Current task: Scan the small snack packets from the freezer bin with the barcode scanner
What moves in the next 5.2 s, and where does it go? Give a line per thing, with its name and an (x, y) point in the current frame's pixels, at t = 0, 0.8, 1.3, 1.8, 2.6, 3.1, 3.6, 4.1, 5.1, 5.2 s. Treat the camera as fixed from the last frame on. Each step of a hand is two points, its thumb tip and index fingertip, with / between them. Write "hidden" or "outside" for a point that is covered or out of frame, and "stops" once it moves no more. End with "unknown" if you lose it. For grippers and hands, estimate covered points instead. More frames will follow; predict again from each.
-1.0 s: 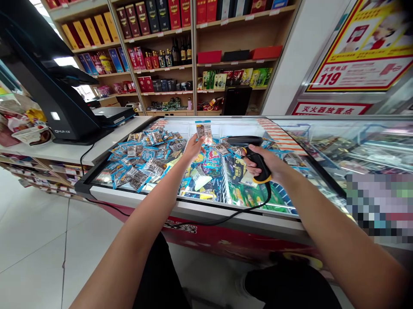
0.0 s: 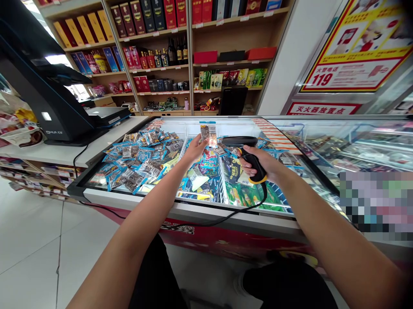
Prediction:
black and yellow barcode scanner: (248, 153) (259, 146) (257, 147) (256, 146) (252, 150) (246, 155) (248, 154) (248, 153) (246, 156) (245, 156)
blue-edged clear snack packet: (208, 134) (203, 144) (216, 147) hidden hidden hidden hidden hidden hidden hidden
blue-edged clear snack packet: hidden hidden hidden (170, 141) (196, 132) (200, 145) (203, 146) (203, 147) (213, 148) (214, 149)
left hand: (208, 139)/(204, 134) (208, 148)/(200, 147) (221, 160)/(220, 149) (177, 144)/(167, 139) (186, 128)/(188, 123) (195, 135)/(197, 132) (196, 136)/(201, 134) (198, 136)/(201, 135) (210, 138)/(214, 136) (211, 138)/(215, 137)
right hand: (240, 147)/(243, 156) (254, 137)/(250, 145) (252, 137)/(249, 146) (252, 138)/(248, 146) (246, 143)/(244, 150) (239, 150)/(240, 159) (240, 149)/(241, 157) (241, 149)/(241, 157) (238, 152)/(240, 159) (238, 152)/(239, 159)

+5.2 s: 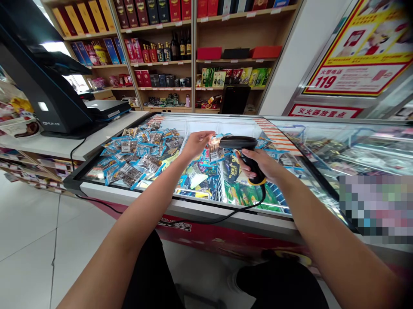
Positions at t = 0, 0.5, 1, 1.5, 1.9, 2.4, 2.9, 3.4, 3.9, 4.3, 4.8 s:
black and yellow barcode scanner: (246, 154) (247, 154) (258, 146) (256, 146) (256, 147) (256, 148) (247, 154) (245, 156) (256, 147) (255, 148) (253, 150)
blue-edged clear snack packet: hidden hidden hidden hidden (170, 136) (167, 127) (199, 139) (201, 140) (214, 143) hidden hidden
left hand: (212, 135)/(216, 134) (205, 133)/(209, 132) (207, 158)/(213, 150) (214, 151)/(215, 144) (176, 143)/(171, 141) (174, 134)/(176, 127) (197, 135)/(198, 125) (198, 136)/(200, 127) (210, 144)/(208, 133) (199, 146)/(193, 137) (183, 143)/(183, 140)
right hand: (239, 151)/(240, 158) (240, 149)/(241, 157) (254, 137)/(249, 145) (253, 137)/(248, 146) (251, 139)/(246, 148) (251, 139)/(246, 148) (240, 149)/(239, 156) (238, 151)/(239, 160) (252, 138)/(248, 147) (250, 140)/(246, 149) (248, 142)/(246, 151)

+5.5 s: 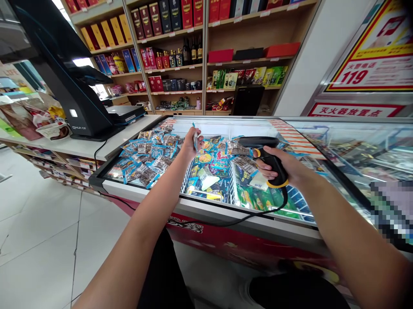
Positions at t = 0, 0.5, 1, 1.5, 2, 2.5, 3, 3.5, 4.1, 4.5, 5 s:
black and yellow barcode scanner: (266, 155) (265, 156) (261, 158) (261, 159) (260, 159) (271, 153) (272, 151) (263, 160) (264, 158) (262, 158) (259, 161)
blue-edged clear snack packet: (196, 138) (208, 134) (205, 139) (206, 139) (212, 139) (216, 144) (230, 151) hidden hidden hidden hidden
blue-edged clear snack packet: hidden hidden hidden hidden hidden hidden hidden hidden (180, 150) (206, 134) hidden
left hand: (196, 124)/(197, 131) (203, 127)/(200, 128) (202, 131)/(201, 129) (203, 131)/(202, 130) (209, 130)/(206, 130) (208, 139)/(203, 139) (230, 158)/(233, 156) (172, 165)/(180, 158) (179, 163)/(177, 153) (214, 141)/(209, 137) unknown
right hand: (259, 148)/(258, 158) (259, 149)/(258, 160) (252, 153)/(254, 161) (254, 151)/(255, 161) (252, 152)/(254, 161) (263, 142)/(261, 152) (265, 141)/(263, 150) (257, 151)/(253, 162) (258, 150)/(255, 160) (256, 151)/(255, 160) (251, 154)/(251, 162)

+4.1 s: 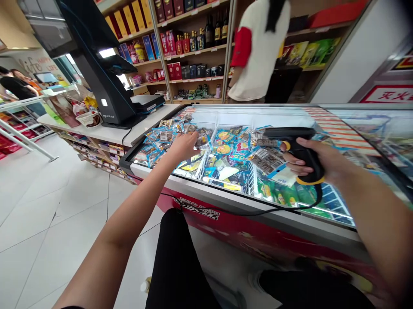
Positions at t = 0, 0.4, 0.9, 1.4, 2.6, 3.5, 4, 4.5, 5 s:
black and yellow barcode scanner: (297, 149) (295, 149) (290, 152) (291, 151) (295, 149) (295, 148) (302, 143) stops
blue-edged clear snack packet: (201, 139) (229, 123) hidden hidden (248, 145) (248, 145) (248, 145) (248, 145) hidden
blue-edged clear snack packet: hidden hidden hidden hidden hidden (230, 116) (237, 128) (245, 129) (255, 131)
left hand: (200, 152)/(198, 142) (238, 130)/(232, 126) unknown
right hand: (291, 140)/(285, 151) (289, 141)/(286, 151) (282, 144)/(280, 153) (282, 143)/(282, 153) (288, 139)/(284, 149) (288, 140)/(291, 153) (297, 133)/(290, 143) stops

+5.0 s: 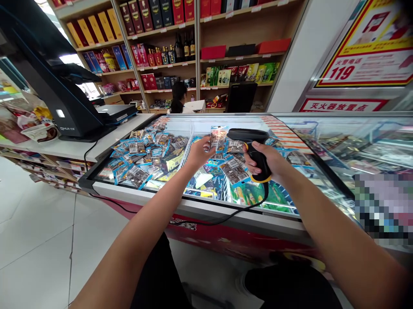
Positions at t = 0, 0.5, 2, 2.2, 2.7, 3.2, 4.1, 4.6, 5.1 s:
black and yellow barcode scanner: (254, 149) (254, 150) (261, 145) (260, 145) (258, 147) (258, 147) (245, 158) stops
blue-edged clear snack packet: (219, 139) (220, 140) (209, 141) (219, 151) (215, 156) stops
blue-edged clear snack packet: hidden hidden hidden hidden hidden (175, 145) (200, 148) stops
left hand: (214, 148)/(214, 143) (216, 149)/(215, 143) (209, 147)/(204, 138) (218, 155)/(216, 145) (199, 147)/(198, 142) (174, 153)/(176, 148) (197, 138)/(198, 140) unknown
right hand: (249, 142)/(246, 151) (249, 142)/(246, 151) (260, 136)/(251, 146) (259, 137)/(251, 146) (255, 138)/(249, 148) (257, 140)/(247, 150) (239, 154)/(242, 163) (243, 151)/(241, 158) (241, 152)/(239, 160)

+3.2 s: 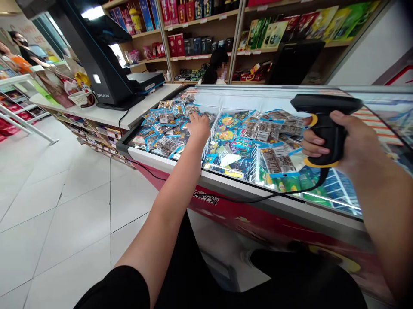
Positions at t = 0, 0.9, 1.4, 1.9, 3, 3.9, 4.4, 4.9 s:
black and yellow barcode scanner: (326, 124) (303, 138) (310, 134) (307, 136) (310, 133) (307, 134) (307, 135) (301, 139)
blue-edged clear snack packet: (205, 119) (236, 124) (237, 124) (238, 125) (232, 120) (241, 123) (240, 128) (241, 129)
left hand: (204, 127)/(206, 123) (235, 111)/(236, 114) unknown
right hand: (325, 115)/(307, 127) (297, 131)/(294, 144) (306, 126)/(295, 136) (303, 128)/(292, 139) (308, 125)/(295, 138) (304, 126)/(293, 137) (303, 126)/(294, 139) (296, 131)/(288, 142)

